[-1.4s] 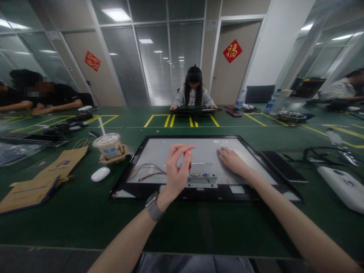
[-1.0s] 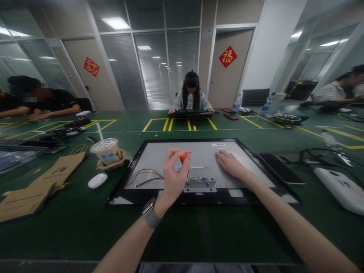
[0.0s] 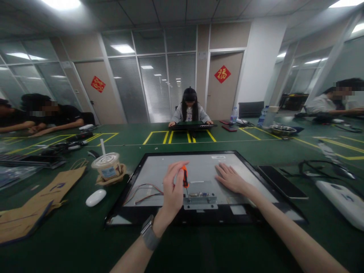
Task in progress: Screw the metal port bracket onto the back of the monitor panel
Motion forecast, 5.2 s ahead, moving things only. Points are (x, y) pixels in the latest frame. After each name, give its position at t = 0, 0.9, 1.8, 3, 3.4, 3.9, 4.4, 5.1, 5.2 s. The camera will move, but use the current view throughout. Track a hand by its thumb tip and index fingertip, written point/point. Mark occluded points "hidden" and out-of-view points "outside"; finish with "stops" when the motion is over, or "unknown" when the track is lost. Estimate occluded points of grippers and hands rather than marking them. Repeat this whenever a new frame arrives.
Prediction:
left hand: (180, 169)/(189, 165) (187, 170)/(191, 166) (186, 169)/(191, 166) (188, 170)/(191, 165) (188, 170)/(192, 165) (187, 171)/(189, 167) (188, 172)/(188, 169) (182, 170)/(190, 169) (184, 170)/(191, 168)

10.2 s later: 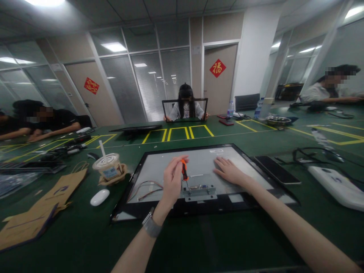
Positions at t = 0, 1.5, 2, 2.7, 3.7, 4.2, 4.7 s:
orange-handled screwdriver: (185, 174) (184, 175) (196, 179) (192, 177) (187, 176) stops
left hand: (181, 162)/(188, 159) (183, 161)/(186, 161) (197, 178)/(200, 170) (194, 175)/(196, 170) (184, 165)/(190, 160) stops

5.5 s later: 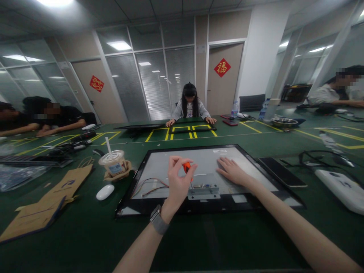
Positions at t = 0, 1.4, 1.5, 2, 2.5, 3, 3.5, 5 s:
left hand: (193, 164)/(192, 164) (187, 160)/(193, 160) (190, 161)/(193, 162) (191, 161)/(194, 160) (190, 160)/(193, 160) (190, 160)/(195, 159) (186, 159)/(192, 157) (189, 158)/(195, 158)

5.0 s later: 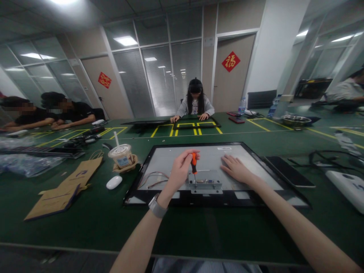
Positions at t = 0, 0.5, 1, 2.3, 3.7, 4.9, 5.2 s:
left hand: (193, 154)/(199, 154) (195, 156)/(201, 155) (196, 157)/(199, 156) (195, 156)/(196, 154) (190, 157)/(195, 154) (192, 154)/(198, 155) (186, 155)/(191, 153)

